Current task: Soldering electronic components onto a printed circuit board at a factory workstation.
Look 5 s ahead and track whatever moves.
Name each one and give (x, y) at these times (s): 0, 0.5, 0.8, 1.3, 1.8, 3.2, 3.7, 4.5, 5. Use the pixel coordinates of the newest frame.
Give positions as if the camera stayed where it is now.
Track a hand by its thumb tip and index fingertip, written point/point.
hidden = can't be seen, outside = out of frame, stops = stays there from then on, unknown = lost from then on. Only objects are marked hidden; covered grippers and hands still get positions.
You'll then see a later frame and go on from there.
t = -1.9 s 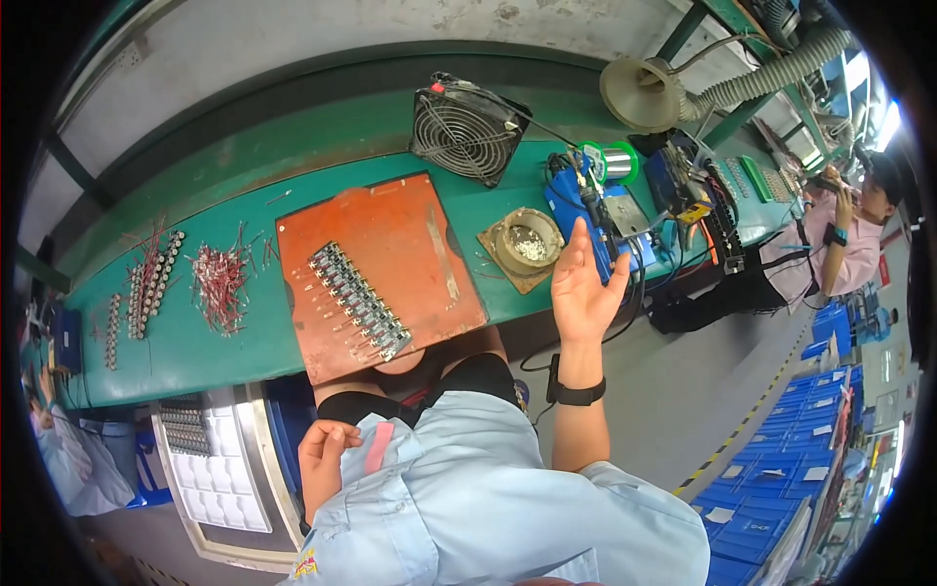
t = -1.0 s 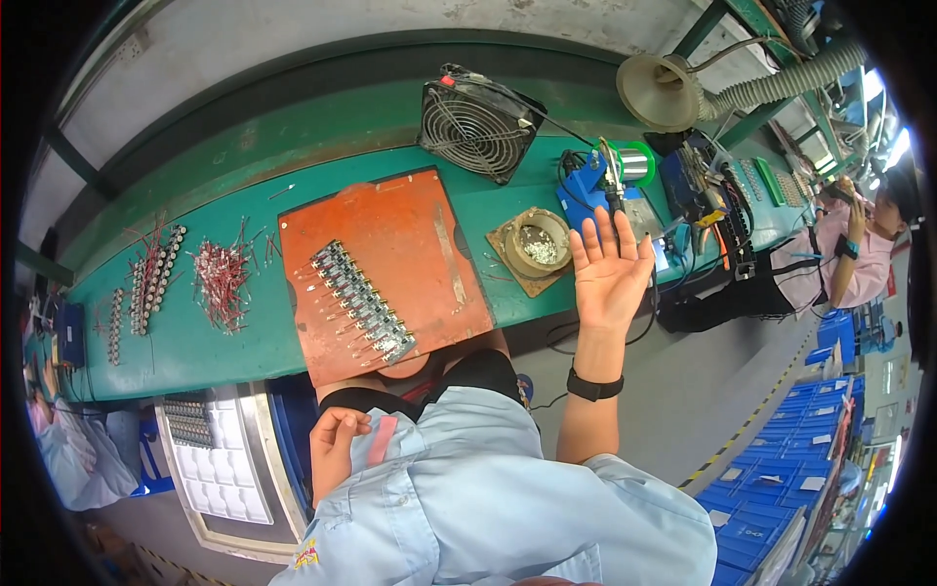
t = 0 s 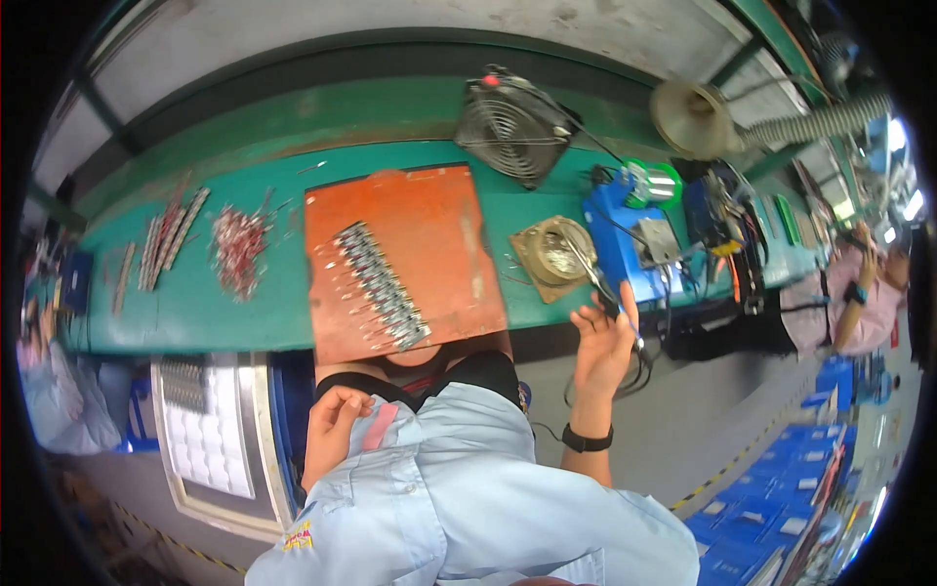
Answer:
blue and black soldering iron: (603, 292) (558, 269) (511, 275) (505, 269) (516, 277) (516, 270) (501, 280) stops
circuit board strip with a full row of LEDs: (381, 286) (381, 286) (381, 286) (388, 278) (325, 263) (341, 87) (371, 80) (329, 24) (324, 26)
left hand: (359, 395)/(367, 402) outside/(343, 578) outside (419, 350)/(411, 321) (301, 291)/(298, 272) (328, 118)/(314, 117) (385, 94)/(366, 88) (237, 106)/(305, 60) (232, 114)/(300, 62)
right hand: (626, 316)/(621, 285) (572, 308)/(579, 260) (511, 300)/(526, 255) (501, 295)/(513, 252) (514, 298)/(525, 258) (519, 291)/(522, 251) (504, 302)/(509, 267) (497, 302)/(500, 269) (498, 303)/(501, 269)

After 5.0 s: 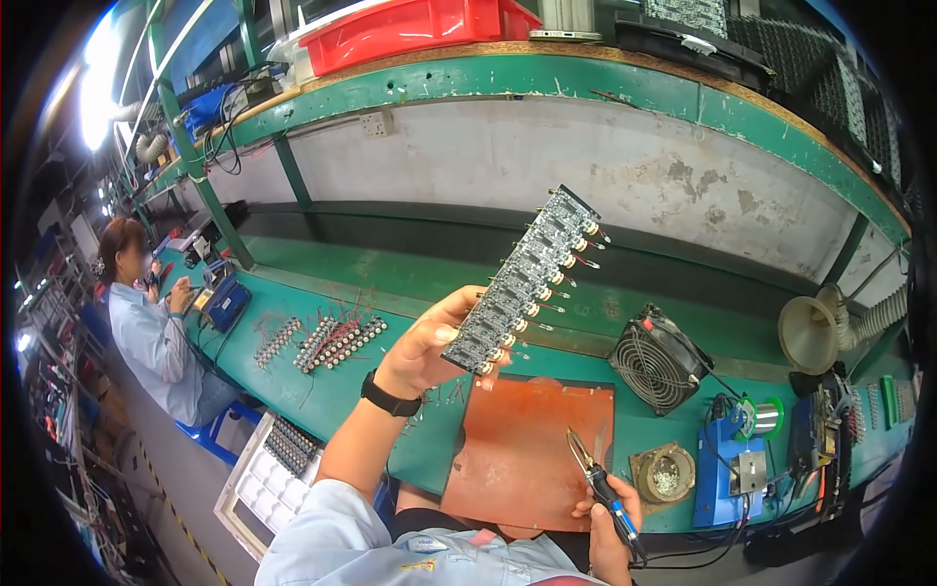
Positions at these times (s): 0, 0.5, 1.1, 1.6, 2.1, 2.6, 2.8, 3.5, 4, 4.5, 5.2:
blue and black soldering iron: (603, 489) (603, 488) (603, 487) (605, 487) (605, 489) (621, 473) (605, 468) (579, 441) (607, 477) (608, 461) (609, 471)
circuit board strip with a full row of LEDs: (523, 280) (521, 280) (520, 283) (527, 270) (488, 270) (567, 315) stops
dark circuit board strip: hidden hidden hidden hidden hidden (249, 447) (275, 463) (256, 454) (432, 474) (501, 462) (512, 465)
left hand: (442, 330)/(497, 295) (445, 333)/(496, 292) (452, 330)/(506, 297) (484, 298)/(516, 276) (524, 280)/(513, 269) (300, 452)/(312, 436) (283, 462)/(274, 458) (260, 474)/(255, 464) (402, 514)/(414, 502) (476, 469)/(495, 446) (490, 489)/(499, 455)

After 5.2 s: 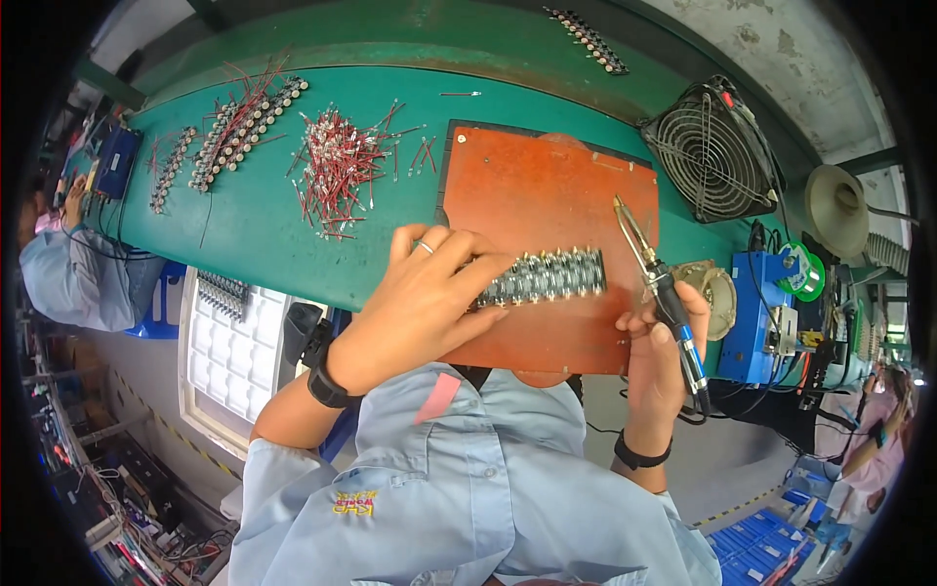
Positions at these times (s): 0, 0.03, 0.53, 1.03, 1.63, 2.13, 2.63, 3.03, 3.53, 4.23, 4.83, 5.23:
blue and black soldering iron: (666, 297) (663, 297) (667, 300) (632, 298) (623, 278) (617, 280) (638, 287) (598, 293) (589, 285) (650, 274) (641, 316) (602, 328)
dark circuit board strip: (533, 278) (533, 275) (536, 294) (514, 305) stops
small LED with red leads: hidden hidden hidden hidden (353, 236) (423, 268) (518, 311) (536, 314) (531, 333) (463, 250) (465, 260) (467, 264)
left hand: (494, 314)/(508, 260) (497, 316)/(508, 262) (489, 317)/(507, 267) (527, 356)/(549, 320) (337, 236)/(334, 228) (344, 224)/(343, 221) (505, 304)/(501, 298) (523, 316)/(513, 316) (531, 331)/(522, 327) (467, 245)/(461, 246) (465, 253)/(454, 253) (466, 255)/(455, 252)
right hand: (668, 331)/(678, 276) (663, 331)/(675, 277) (649, 325)/(669, 275) (630, 330)/(647, 274) (621, 311)/(638, 258) (612, 312)/(636, 261) (629, 344)/(648, 278) (572, 344)/(595, 287) (559, 332)/(586, 271) (651, 313)/(674, 256) (634, 363)/(669, 303) (588, 384)/(617, 321)

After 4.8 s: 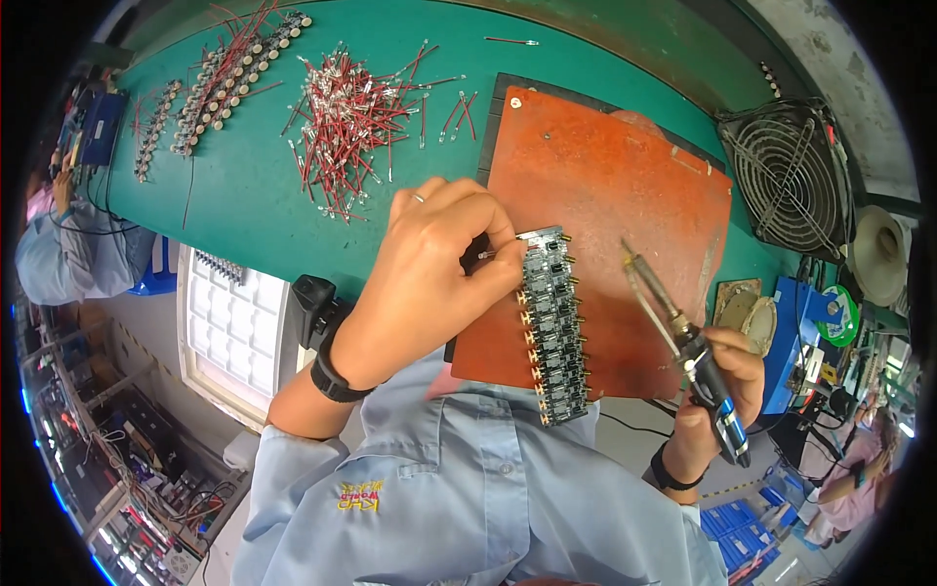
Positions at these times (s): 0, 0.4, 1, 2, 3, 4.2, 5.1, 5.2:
blue and black soldering iron: (695, 359) (651, 362) (663, 356) (636, 365) (625, 362) (667, 351) (657, 344) (655, 343)
small LED with red leads: (501, 251) (499, 254) (527, 239) (535, 244) (534, 245) (490, 256) stops
small LED with red leads: hidden hidden hidden hidden hidden (350, 214) (543, 339) (558, 350)
left hand: (505, 249)/(492, 251) (506, 252)/(493, 250) (506, 248)/(494, 246) (512, 253)/(494, 252) (516, 254)/(495, 255) (333, 218)/(318, 212) (520, 342)/(508, 335) (538, 354)/(525, 346)
right hand: (679, 413)/(725, 348) (626, 422)/(668, 356) (635, 411)/(684, 348) (610, 418)/(655, 355) (597, 415)/(646, 356) (653, 393)/(686, 332) (623, 391)/(664, 318) (621, 391)/(664, 310)

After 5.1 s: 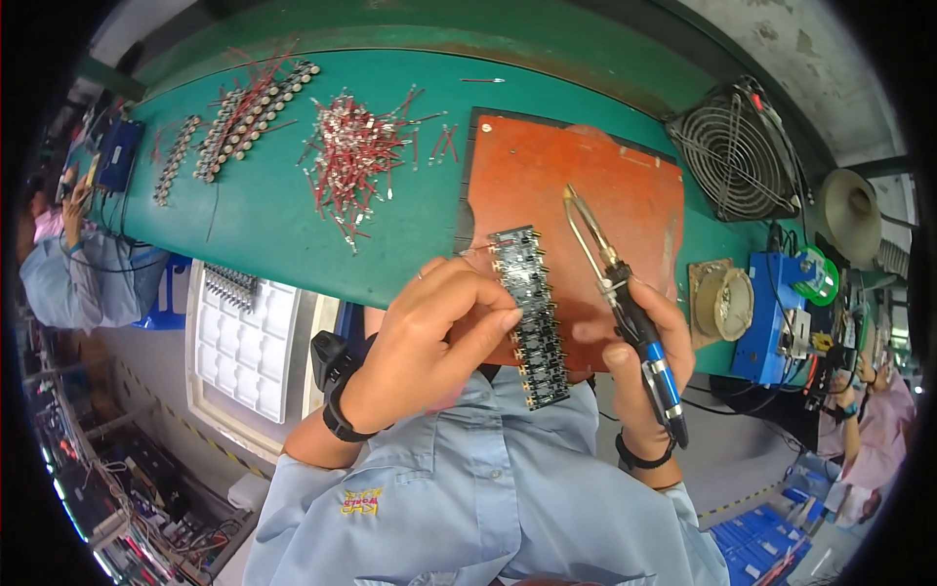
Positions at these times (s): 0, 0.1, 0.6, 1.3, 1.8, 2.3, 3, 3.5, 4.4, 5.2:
blue and black soldering iron: (627, 308) (623, 304) (614, 300) (650, 344) (608, 352) (600, 353) (632, 344) (636, 330) (630, 325) (586, 304)
small LED with red leads: (524, 311) (539, 318) (549, 326) (502, 265) (508, 262) (509, 261) (509, 260) hidden hidden (472, 274)
small LED with red leads: hidden hidden hidden hidden hidden hidden hidden (358, 237) (456, 271) (547, 351)
left hand: (505, 315)/(494, 310) (521, 324)/(509, 318) (527, 329)/(511, 328) (483, 267)/(471, 263) (482, 269)/(472, 265) (480, 269)/(474, 265) (482, 267)/(473, 262) (470, 277)/(460, 269) (427, 266)/(421, 265) (530, 356)/(523, 352)
right hand: (603, 352)/(631, 286) (599, 349)/(628, 278) (592, 349)/(619, 277) (624, 397)/(667, 331) (590, 391)/(622, 341) (585, 394)/(615, 341) (608, 392)/(650, 333) (626, 369)/(651, 319) (619, 360)/(638, 307) (561, 349)/(586, 282)

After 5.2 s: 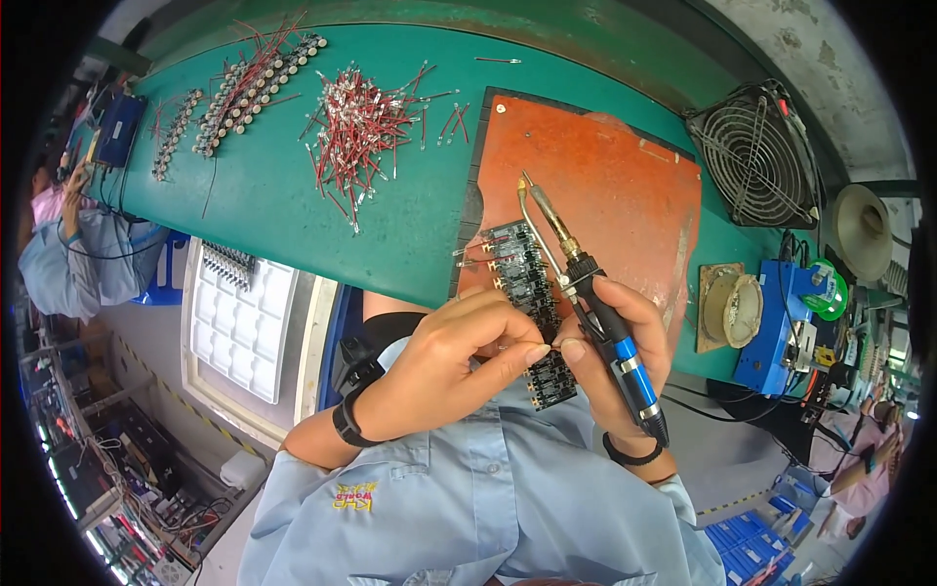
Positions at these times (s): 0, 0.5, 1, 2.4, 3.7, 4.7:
blue and black soldering iron: (596, 300) (597, 295) (641, 312) (615, 372) (638, 325) (630, 319)
small LED with red leads: (552, 347) (521, 333) (485, 291) hidden (498, 286) (498, 286)
left hand: (533, 352)/(527, 347) (516, 334)/(506, 331) (487, 290)/(479, 286) unknown
right hand: (566, 345)/(598, 278) (578, 346)/(608, 280) (615, 365)/(655, 298) (595, 414)/(630, 359) (629, 355)/(651, 309) (626, 351)/(646, 307)

